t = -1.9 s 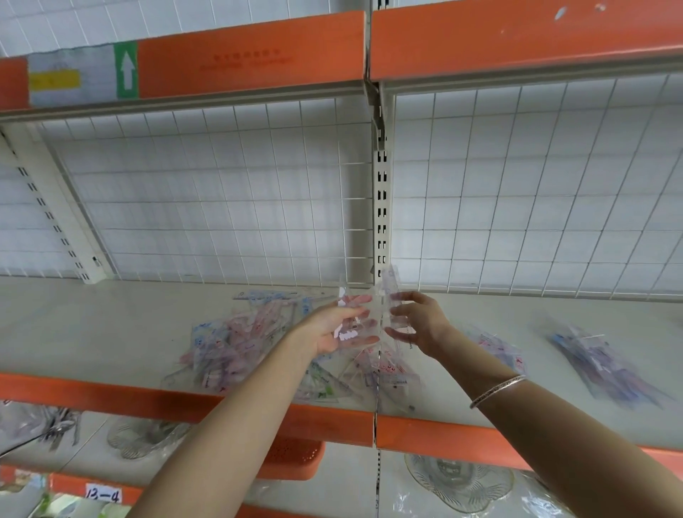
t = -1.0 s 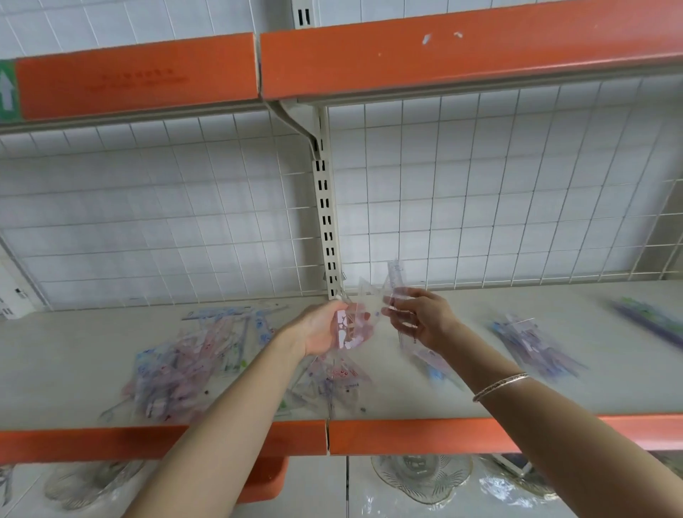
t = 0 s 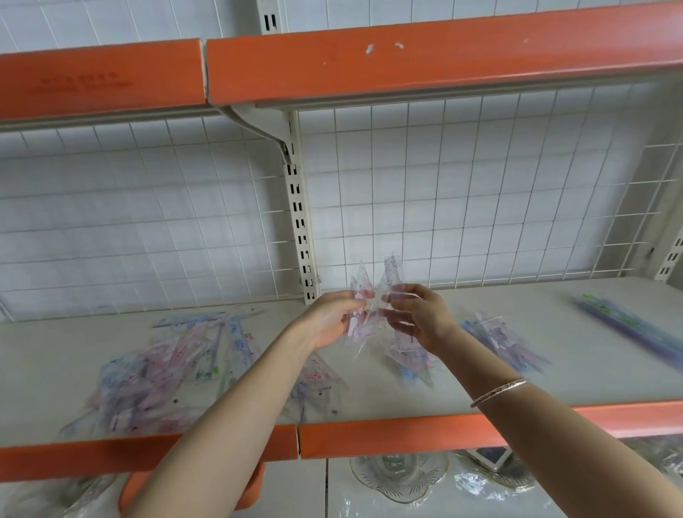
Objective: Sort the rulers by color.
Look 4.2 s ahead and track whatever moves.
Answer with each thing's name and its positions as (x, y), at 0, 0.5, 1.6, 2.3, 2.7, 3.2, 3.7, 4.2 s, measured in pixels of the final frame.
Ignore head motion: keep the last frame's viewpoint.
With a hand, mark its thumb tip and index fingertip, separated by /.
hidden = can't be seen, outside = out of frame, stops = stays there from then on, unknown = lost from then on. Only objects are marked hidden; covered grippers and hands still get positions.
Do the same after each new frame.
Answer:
pale purple straight ruler: (397, 298) (438, 293) (480, 297) (532, 296) (536, 299) (549, 320) (566, 324) (584, 324)
clear purple set square: (360, 316) (397, 312) (419, 349) stops
clear pale pink set squares: (374, 297) (417, 291) (452, 297) (468, 299) (485, 298) (504, 308) (516, 335) (521, 347)
left hand: (365, 307)/(375, 302) (407, 307)/(400, 294) (398, 337)/(396, 316) (453, 301)/(456, 304) (479, 297)/(477, 300) (499, 308)/(480, 297) (504, 330)/(491, 325) (534, 312)/(510, 297)
right hand: (394, 305)/(391, 290) (432, 303)/(433, 290) (472, 302)/(472, 290) (529, 303)/(523, 288) (525, 306)/(537, 299) (520, 309)/(530, 307) (543, 310)/(550, 306) (567, 310)/(580, 296)

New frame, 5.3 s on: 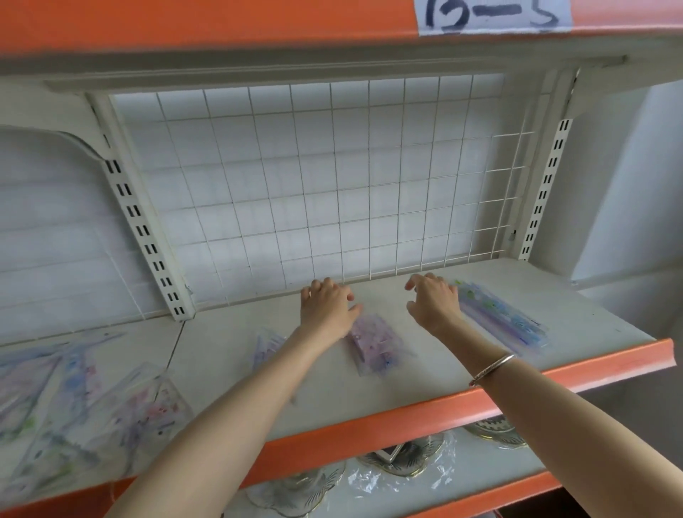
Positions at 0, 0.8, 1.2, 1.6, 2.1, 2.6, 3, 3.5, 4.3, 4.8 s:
blue patterned straight ruler: (77, 382) (77, 382) (77, 382) (77, 382) (77, 382) (72, 372) (65, 374) (78, 350) (145, 332) (145, 335)
bunch of pink patterned set squares: (153, 415) (153, 415) (153, 415) (153, 415) (153, 415) (153, 415) (153, 415) (153, 415) (153, 415) (161, 403)
left hand: (360, 300)/(351, 293) (85, 360)/(83, 357) (18, 391)/(17, 383) outside outside outside outside (29, 400)/(37, 381) (160, 423)/(155, 351) (158, 410)/(131, 402)
right hand: (417, 298)/(409, 282) (157, 342)/(155, 329) (86, 377)/(90, 363) (48, 395)/(63, 377) (72, 393)/(74, 378) (74, 404)/(86, 370) (80, 401)/(87, 393) (109, 371)/(107, 369) (183, 356)/(176, 349) (187, 356)/(180, 350)

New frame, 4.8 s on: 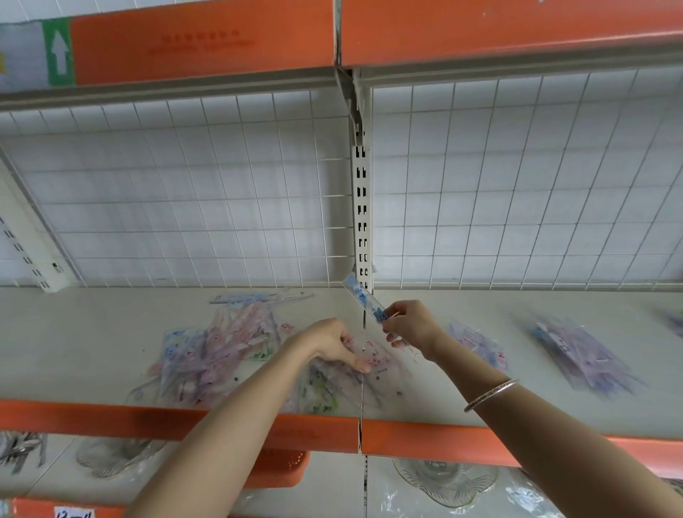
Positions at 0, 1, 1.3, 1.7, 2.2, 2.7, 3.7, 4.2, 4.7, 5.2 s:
blue patterned straight ruler: (368, 301) (409, 274) (462, 278) (583, 282) outside outside stops
bunch of pink patterned set squares: (371, 363) (359, 293) (412, 287) (507, 287) (638, 293) (651, 295) (534, 275) (513, 275) (507, 282) (498, 279)
clear set square: hidden hidden hidden hidden hidden hidden (590, 285) (564, 289) (592, 333) (578, 311)
left hand: (372, 369)/(346, 356) (364, 292)/(346, 281) (413, 284)/(395, 274) (509, 283)/(486, 274) (647, 289)/(623, 281) (676, 294)/(637, 284) (550, 288)/(530, 274) (526, 286)/(508, 274) (517, 296)/(501, 273) (511, 294)/(491, 272)
right hand: (391, 328)/(382, 321) (427, 301)/(419, 293) (466, 306)/(471, 294) (591, 310)/(592, 299) outside outside (615, 291)/(612, 288) (586, 293)/(587, 289) (612, 322)/(603, 323) (586, 301)/(584, 300)

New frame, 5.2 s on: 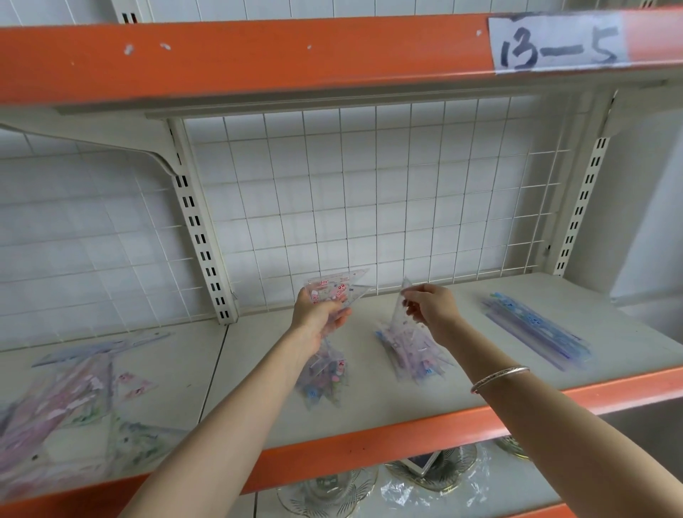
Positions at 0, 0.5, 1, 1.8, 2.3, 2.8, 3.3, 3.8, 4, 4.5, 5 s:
bunch of pink patterned set squares: (336, 290) (284, 295) (278, 304) (272, 312) (337, 309) (339, 308) (286, 320) (259, 320) (258, 319) (305, 303) (414, 316)
clear set square: (402, 310) (320, 345) (324, 369) (324, 369) (324, 369) (324, 369) hidden hidden hidden hidden hidden
set square with red pattern: hidden hidden hidden (360, 315) (414, 339) (400, 349) stops
clear set square with dots: hidden hidden hidden hidden hidden hidden (343, 319) (315, 352) (320, 368) stops
left hand: (343, 304)/(328, 285) (286, 300)/(284, 293) (285, 309)/(279, 299) (282, 311)/(274, 303) (349, 309)/(343, 301) (349, 310)/(344, 302) (295, 307)/(297, 301) (275, 313)/(275, 305) (274, 313)/(272, 305) (309, 318)/(310, 304) (349, 311)/(351, 308)
right hand: (407, 299)/(404, 299) (331, 333)/(328, 329) (317, 321)/(319, 321) (388, 296)/(386, 290) (414, 318)/(412, 319) (398, 297)/(396, 301) (373, 313)/(361, 305) (337, 337)/(327, 333) (332, 341)/(329, 339) (331, 302)/(330, 307) (439, 306)/(432, 296)

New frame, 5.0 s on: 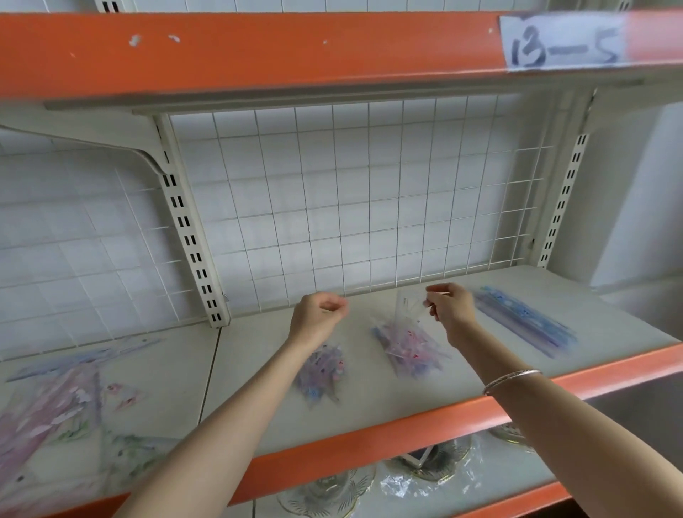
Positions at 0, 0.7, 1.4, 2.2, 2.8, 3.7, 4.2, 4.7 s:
bunch of pink patterned set squares: (411, 312) (404, 344) stops
left hand: (346, 309)/(349, 306) (315, 316)/(311, 308) (158, 362)/(152, 355) (14, 427)/(9, 411) (0, 465)/outside outside outside outside
right hand: (434, 301)/(427, 292) (402, 305)/(403, 294) (264, 329)/(264, 316) (103, 382)/(100, 369) (44, 428)/(45, 410) (68, 424)/(55, 414) (69, 425)/(57, 416) (62, 430)/(58, 419)

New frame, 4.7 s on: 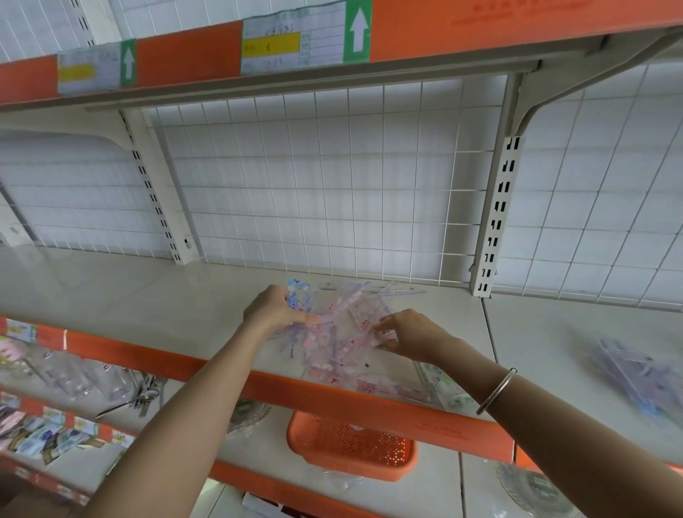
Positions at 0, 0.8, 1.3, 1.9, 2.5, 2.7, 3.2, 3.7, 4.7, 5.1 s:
bunch of blue and purple set squares: (301, 308) (298, 297) (279, 299) (283, 303) (300, 302) (311, 298) (347, 295) (395, 298) (577, 298) outside
pink patterned straight rulers: (354, 326) (351, 322) (340, 334) (348, 338) (371, 336) (382, 330) (432, 316) (483, 312) outside outside
left hand: (320, 319)/(291, 312) (321, 304)/(291, 297) (301, 301)/(277, 309) (305, 304)/(278, 309) (322, 303)/(299, 310) (332, 300)/(308, 305) (366, 297)/(344, 303) (413, 304)/(388, 307) (574, 304)/(552, 291) outside
right hand: (382, 341)/(372, 331) (373, 327)/(364, 296) (364, 334)/(350, 319) (371, 344)/(363, 325) (387, 349)/(394, 338) (404, 335)/(405, 333) (437, 328)/(448, 324) (465, 319)/(485, 330) (661, 309)/(663, 302) outside

